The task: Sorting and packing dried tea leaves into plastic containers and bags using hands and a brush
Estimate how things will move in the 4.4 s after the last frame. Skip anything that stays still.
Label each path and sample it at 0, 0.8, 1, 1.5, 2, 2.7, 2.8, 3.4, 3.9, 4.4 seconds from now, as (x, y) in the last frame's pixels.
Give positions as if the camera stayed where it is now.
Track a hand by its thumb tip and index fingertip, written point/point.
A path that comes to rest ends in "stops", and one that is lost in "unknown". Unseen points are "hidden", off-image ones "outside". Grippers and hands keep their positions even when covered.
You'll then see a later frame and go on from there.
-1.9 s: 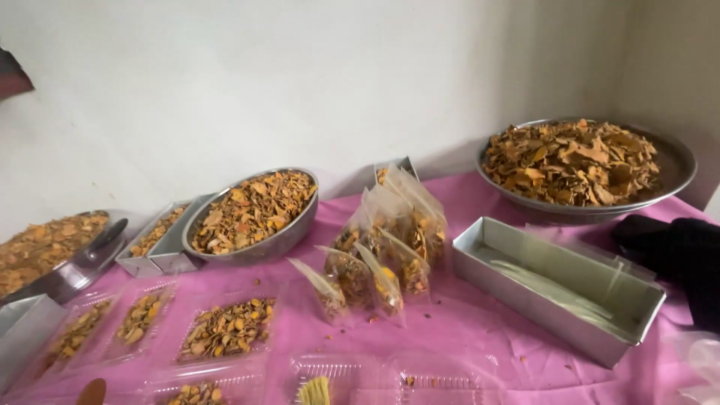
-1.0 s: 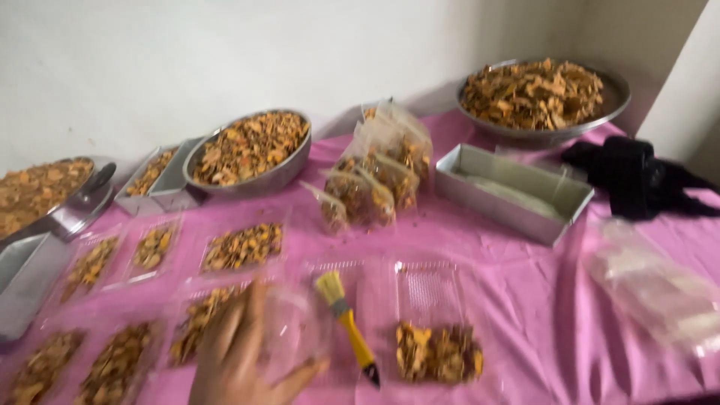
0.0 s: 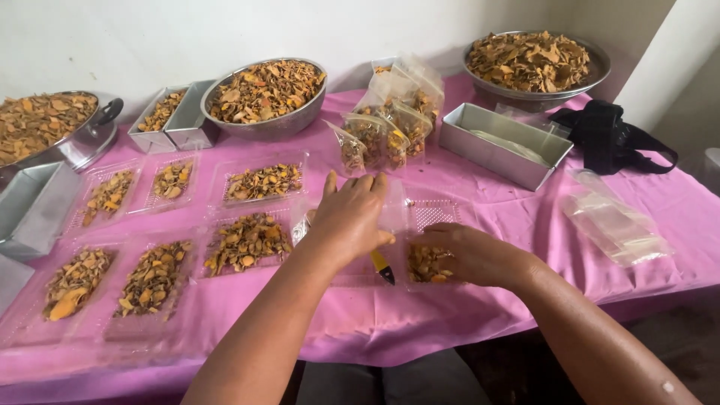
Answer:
clear zip-lock bag: (388, 214) (387, 214) (402, 220) (424, 198) (421, 203) (413, 202) (407, 201) (357, 169) (369, 188) (377, 190)
portion of dried tea leaves: (431, 262) (435, 208) (426, 199) (428, 184) (424, 194) (409, 201) (395, 209) (359, 210) hidden hidden
left hand: (392, 245)/(382, 180) (392, 242)/(382, 185) (401, 232)/(399, 193) (435, 225)/(414, 178) (439, 230)/(411, 168) (434, 221)/(398, 152) (436, 220)/(397, 150) (380, 179)/(314, 126) (382, 202)/(336, 138) (390, 213)/(353, 132)
right hand: (441, 267)/(416, 248) (434, 220)/(427, 204) (425, 212)/(418, 200) (430, 192)/(419, 178) (418, 189)/(419, 179) (432, 184)/(423, 183) (429, 184)/(416, 179) (434, 189)/(429, 166) (415, 268)/(409, 250) (423, 273)/(409, 262)

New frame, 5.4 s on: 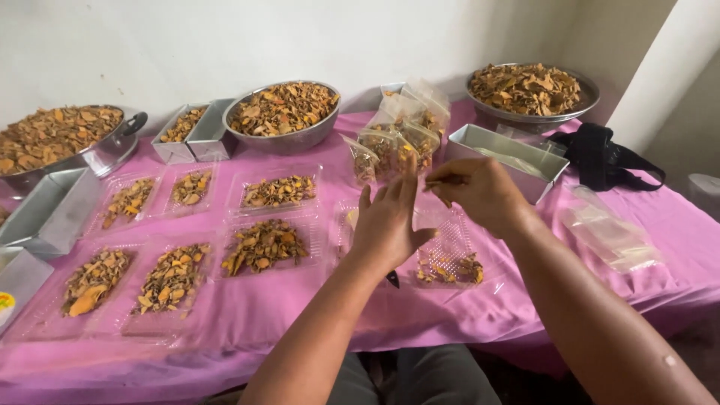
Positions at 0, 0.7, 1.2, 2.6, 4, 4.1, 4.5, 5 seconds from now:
clear zip-lock bag: (421, 208) (400, 189) (374, 193) (416, 222) (367, 208) (369, 209) (374, 209) (393, 210)
portion of dried tea leaves: hidden (409, 214) (371, 214) hidden (360, 219) (361, 220) (363, 222) hidden
left hand: (433, 234)/(411, 154) (425, 190)/(350, 128) (399, 204)/(326, 139) (437, 239)/(408, 159) (398, 217)/(329, 153) (398, 219)/(331, 153) (402, 220)/(336, 153) (419, 225)/(364, 149)
right hand: (430, 193)/(425, 177) (479, 188)/(462, 171) (467, 278)/(463, 274) (420, 202)/(415, 196) (423, 278)/(424, 267) (425, 272)/(424, 266) (431, 268)/(424, 262) (433, 281)/(422, 273)

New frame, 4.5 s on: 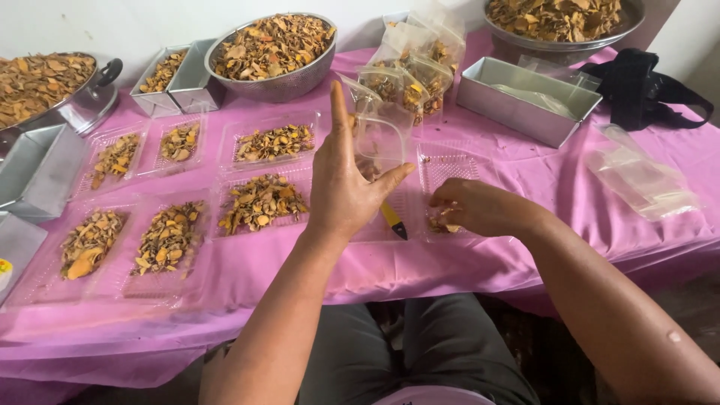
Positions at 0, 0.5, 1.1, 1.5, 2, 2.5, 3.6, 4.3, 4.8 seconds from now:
clear zip-lock bag: (380, 155) (402, 156) (405, 150) (412, 156) (413, 159) (371, 149) (376, 146) (394, 162) (416, 172)
portion of dried tea leaves: (368, 171) hidden hidden hidden (408, 173) (384, 183) (365, 159) hidden hidden
left hand: (413, 168)/(332, 87) (431, 172)/(367, 82) (428, 175)/(377, 81) (445, 185)/(380, 88) (456, 189)/(375, 78) (399, 142)/(300, 76) (410, 155)/(310, 83) (423, 182)/(365, 90) (451, 193)/(397, 92)
right hand: (443, 219)/(435, 212) (445, 233)/(433, 224) (441, 225)/(432, 219) (454, 127)/(455, 105) (432, 133)/(419, 131) (482, 206)/(458, 182) (445, 238)/(429, 237) (448, 229)/(433, 232) (440, 144)/(431, 132)

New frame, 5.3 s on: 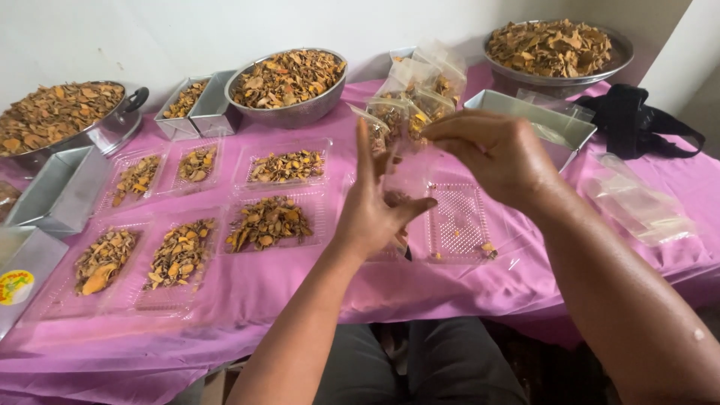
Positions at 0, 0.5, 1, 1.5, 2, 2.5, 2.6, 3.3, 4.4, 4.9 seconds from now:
clear zip-lock bag: (405, 189) (376, 181) (385, 185) (402, 193) (395, 193) (400, 195) (400, 194) (396, 192) (393, 186) (394, 186)
left hand: (437, 209)/(355, 124) (405, 184)/(311, 126) (414, 195)/(326, 126) (435, 206)/(358, 130) (423, 200)/(335, 130) (428, 203)/(345, 132) (428, 203)/(345, 132) (427, 202)/(343, 129) (425, 191)/(334, 122) (434, 193)/(340, 115)
right hand: (437, 147)/(428, 141) (490, 254)/(489, 254) (480, 227)/(474, 219) (432, 158)/(426, 151) (462, 238)/(463, 239) (445, 258)/(433, 258) (444, 258)/(430, 259) (436, 230)/(427, 226) (441, 258)/(435, 259) (410, 142)/(406, 136)

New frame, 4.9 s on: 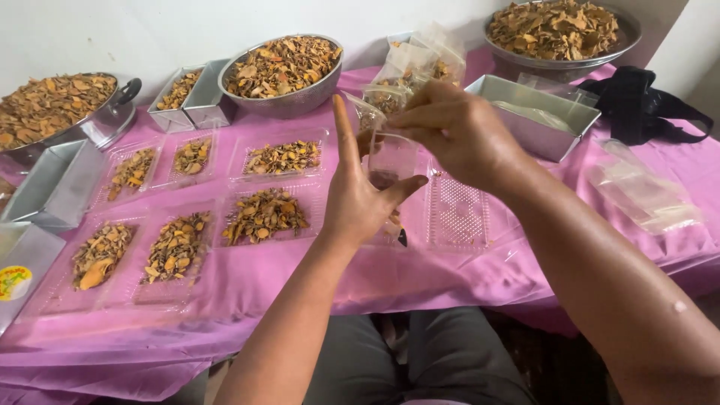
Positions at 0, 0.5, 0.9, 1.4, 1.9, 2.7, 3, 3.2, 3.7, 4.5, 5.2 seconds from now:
clear zip-lock bag: (390, 174) (341, 165) (353, 173) (370, 167) (387, 171) (403, 182) (417, 183) (415, 191) (429, 196) (430, 205) (428, 209)
yellow-handled brush: (398, 230) (380, 197) (384, 197) (402, 226) (392, 230) stops
portion of dried tea leaves: (385, 186) (342, 183) (351, 188) (367, 183) (381, 184) (403, 195) (417, 199) (414, 208) (432, 212) (428, 223) (426, 228)
left hand: (432, 181)/(332, 100) (373, 166)/(268, 101) (383, 176)/(283, 113) (400, 173)/(301, 104) (424, 175)/(327, 108) (401, 158)/(402, 159) (407, 156)/(405, 153) (407, 161)/(404, 156) (411, 166)/(409, 157) (424, 183)/(428, 175) (428, 184)/(431, 179)
right hand: (407, 127)/(402, 121) (404, 235)/(396, 250) (405, 233)/(397, 242) (395, 223)/(394, 221) (397, 136)/(386, 116) (412, 163)/(409, 142) (421, 155)/(422, 146) (415, 168)/(419, 158) (429, 166)/(433, 154) (444, 185)/(443, 174) (436, 188)/(442, 188)

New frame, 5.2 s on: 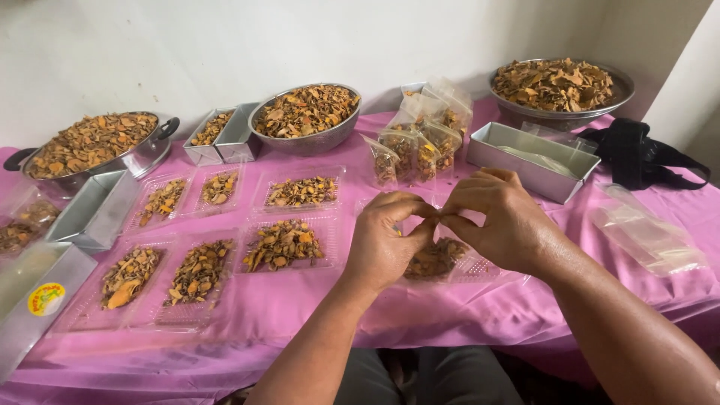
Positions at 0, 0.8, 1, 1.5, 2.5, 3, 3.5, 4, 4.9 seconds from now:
clear zip-lock bag: (436, 242) (438, 241) (439, 242) (437, 236) (439, 218) (433, 209) (422, 209) (383, 209) (460, 238)
portion of dried tea leaves: (434, 259) (432, 257) (433, 258) (428, 252) (428, 235) (428, 226) (426, 226) (392, 224) (447, 256)
left hand: (437, 219)/(439, 214) (434, 216)/(437, 211) (433, 215)/(436, 210) (425, 209)/(426, 203) (408, 212)/(407, 198) (404, 215)/(402, 209) (427, 229)/(416, 203) (400, 242)/(374, 213) (415, 290)/(427, 267)
right hand: (443, 223)/(449, 223) (455, 221)/(459, 221) (456, 219)/(464, 222) (466, 213)/(469, 212) (464, 211)/(458, 199) (462, 206)/(460, 190) (466, 194)/(466, 173) (440, 271)/(430, 246) (463, 261)/(451, 261)

